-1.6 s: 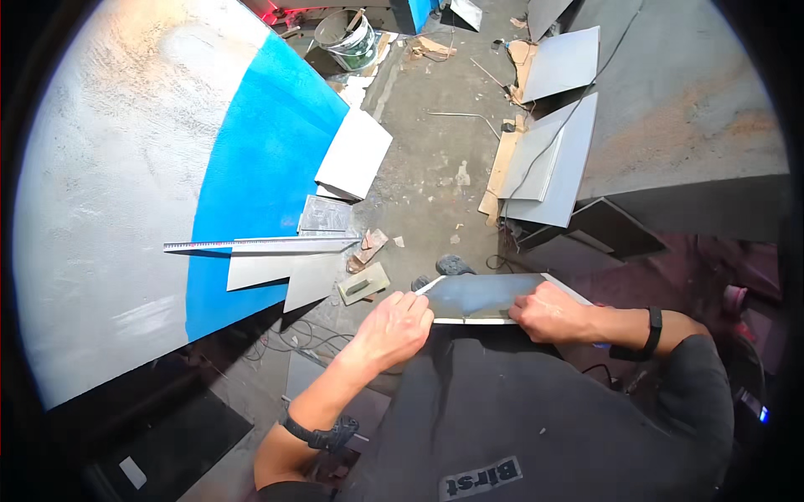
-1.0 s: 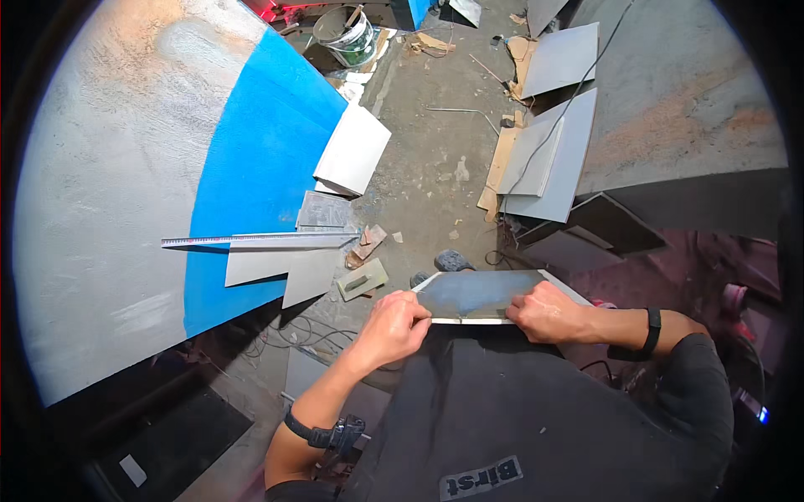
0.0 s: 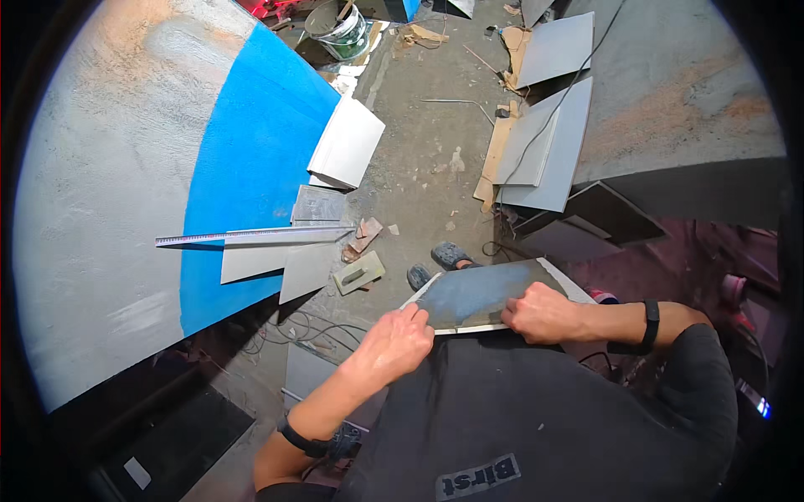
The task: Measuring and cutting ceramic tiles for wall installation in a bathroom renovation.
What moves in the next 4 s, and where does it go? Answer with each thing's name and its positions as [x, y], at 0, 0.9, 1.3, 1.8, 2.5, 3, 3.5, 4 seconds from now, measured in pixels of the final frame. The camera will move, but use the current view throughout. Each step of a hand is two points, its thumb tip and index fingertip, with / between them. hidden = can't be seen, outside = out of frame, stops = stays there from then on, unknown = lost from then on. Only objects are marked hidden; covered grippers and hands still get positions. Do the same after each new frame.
large beige ceramic tile: [480, 295] [475, 290] [477, 291] [484, 293] [489, 289] [479, 287] [481, 285] [462, 283]
left hand: [416, 341]/[416, 338] [422, 308]/[419, 303] [426, 322]/[423, 319] [410, 327]/[408, 323] [421, 338]/[423, 334] [408, 288]/[400, 290] [452, 313]/[448, 312] [445, 316]/[446, 314]
right hand: [524, 328]/[520, 319] [526, 322]/[522, 311] [525, 326]/[522, 316] [521, 329]/[522, 320] [521, 324]/[520, 318] [525, 319]/[523, 311] [522, 317]/[519, 308] [514, 292]/[510, 278]

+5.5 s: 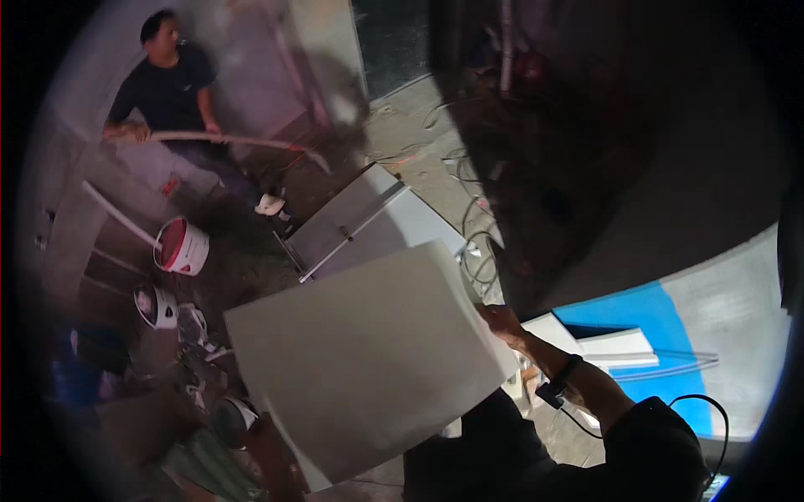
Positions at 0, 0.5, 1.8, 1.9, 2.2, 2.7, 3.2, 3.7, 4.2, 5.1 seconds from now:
large beige ceramic tile: [367, 358] [401, 274] [383, 268] [386, 264] [378, 268] stops
left hand: [268, 418]/[272, 423] [357, 315]/[364, 321] [302, 251]/[299, 252] [300, 252]/[298, 253] [297, 253]/[294, 254] [336, 300]/[334, 301] [330, 294]/[329, 297] [329, 293]/[327, 295] [326, 293]/[321, 294] [359, 309]/[342, 296]
right hand: [479, 310]/[480, 315] [454, 227]/[460, 234] [425, 225]/[428, 229] [425, 228]/[429, 231] [419, 228]/[424, 232] [421, 225]/[425, 229] [422, 223]/[426, 226] [415, 224]/[422, 228] [417, 226]/[423, 228] [420, 230]/[424, 227]

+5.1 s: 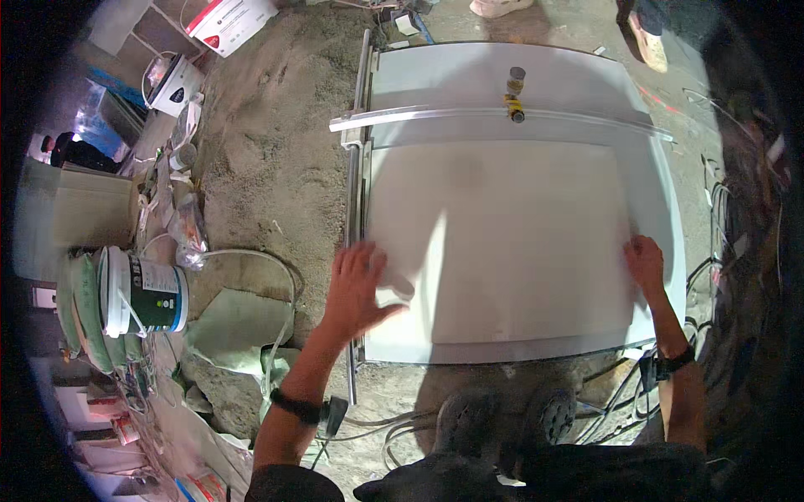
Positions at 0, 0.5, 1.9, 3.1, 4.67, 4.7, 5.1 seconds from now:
large beige ceramic tile: [502, 238] [497, 238] [498, 240] [495, 241] [505, 227] [501, 225] [487, 229]
left hand: [399, 306]/[383, 252] [369, 346]/[366, 294] [343, 288]/[340, 290] [362, 346]/[360, 300] [373, 271]/[345, 254] [371, 272]/[345, 254] [324, 127]/[320, 138]
right hand: [628, 245]/[634, 245] [624, 247]/[632, 241] [633, 246]/[633, 240] [635, 250]/[633, 248] [623, 241]/[626, 233] [624, 241]/[628, 233] [512, 120]/[511, 104]

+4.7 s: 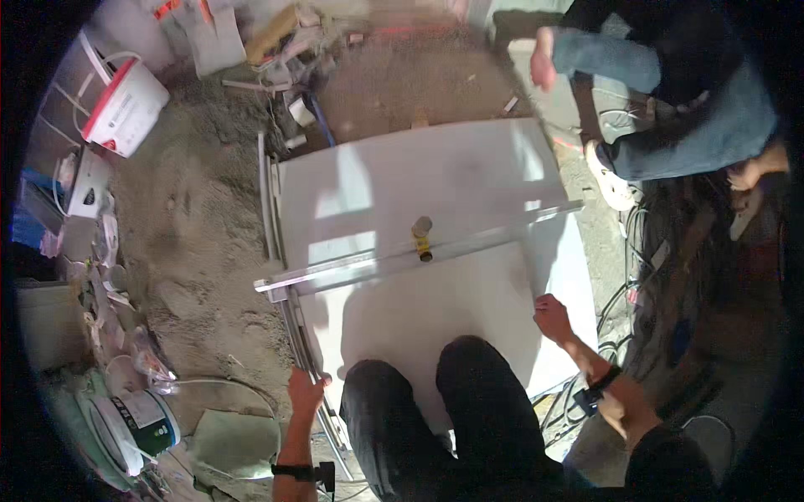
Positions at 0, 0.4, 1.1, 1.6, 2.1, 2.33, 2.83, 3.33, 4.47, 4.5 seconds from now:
tile cutter sliding ruler with yellow scoring head: [423, 248] [420, 244] [417, 269] [419, 271] [416, 270] [422, 282] [438, 333] [452, 405] [453, 386] [444, 364]
left hand: [329, 381]/[302, 368] [252, 277]/[251, 282] [275, 298]/[273, 304] [272, 293]/[274, 306] [272, 290]/[274, 308] [271, 300]/[273, 316] [286, 346]/[286, 361] [311, 421]/[312, 424] [275, 393]/[275, 396] [266, 379]/[263, 381]
right hand: [535, 312]/[539, 302] [424, 255]/[421, 228] [429, 289]/[425, 266] [428, 285]/[425, 268] [424, 286]/[430, 268] [420, 290]/[426, 273] [439, 331]/[430, 305] [461, 402]/[452, 379] [443, 386]/[455, 367] [434, 369]/[452, 351]

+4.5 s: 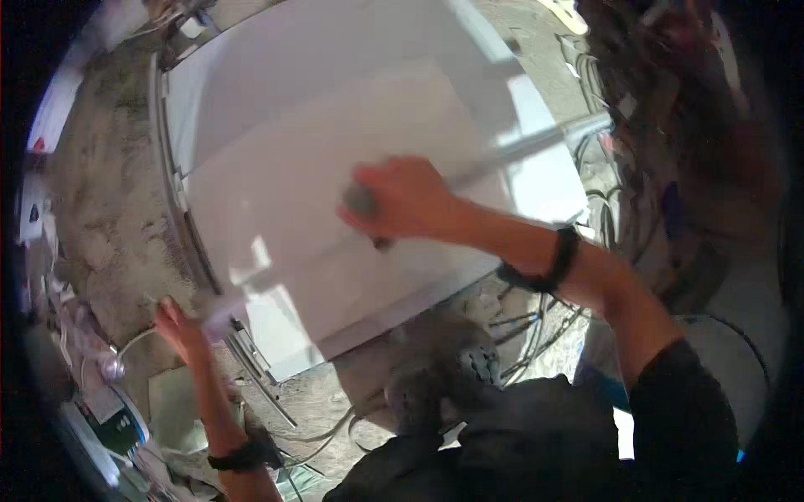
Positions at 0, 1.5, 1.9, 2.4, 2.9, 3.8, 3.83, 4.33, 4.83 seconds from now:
large beige ceramic tile: [352, 201] [352, 201] [352, 201] [342, 200] [379, 176] [359, 196] [359, 196] [359, 196] [354, 179]
tile cutter sliding ruler with yellow scoring head: [367, 211] [309, 71] stops
blue pen: hidden [546, 186] [527, 171] [499, 230] [478, 256] [437, 304] [436, 304] [430, 303] [422, 303]
left hand: [169, 300]/[173, 308] [267, 308]/[239, 302] [274, 301]/[243, 303] [291, 358]/[267, 351] [249, 349]/[251, 340] [233, 344]/[242, 338] [233, 343]/[243, 337] [237, 340]/[247, 335] [263, 351]/[239, 340]
right hand: [347, 213]/[373, 187] [549, 202]/[550, 203] [527, 187]/[527, 192] [503, 253]/[505, 248] [518, 203]/[518, 207] [445, 321]/[444, 319] [443, 320]/[442, 317] [432, 313]/[431, 308] [415, 316]/[416, 314]

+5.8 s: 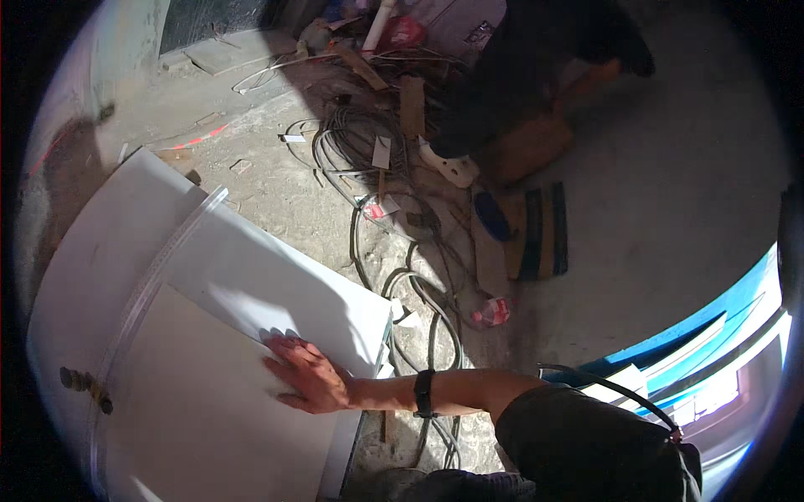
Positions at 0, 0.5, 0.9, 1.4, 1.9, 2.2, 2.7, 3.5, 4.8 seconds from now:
large beige ceramic tile: [201, 420] [201, 420] [206, 431] [201, 428] [294, 350] [386, 344] [515, 368] [562, 408] [559, 394]
left hand: outside outside outside outside outside [287, 435]/[274, 417] [567, 374]/[560, 374] [590, 401]/[583, 399] [568, 401]/[558, 398]
right hand: [281, 396]/[266, 357] [278, 395]/[267, 360] [270, 384]/[261, 352] [263, 345]/[271, 336] [379, 360]/[382, 353] [544, 385]/[542, 377] [585, 412]/[589, 408] [564, 421]/[560, 424] [586, 407]/[590, 396]

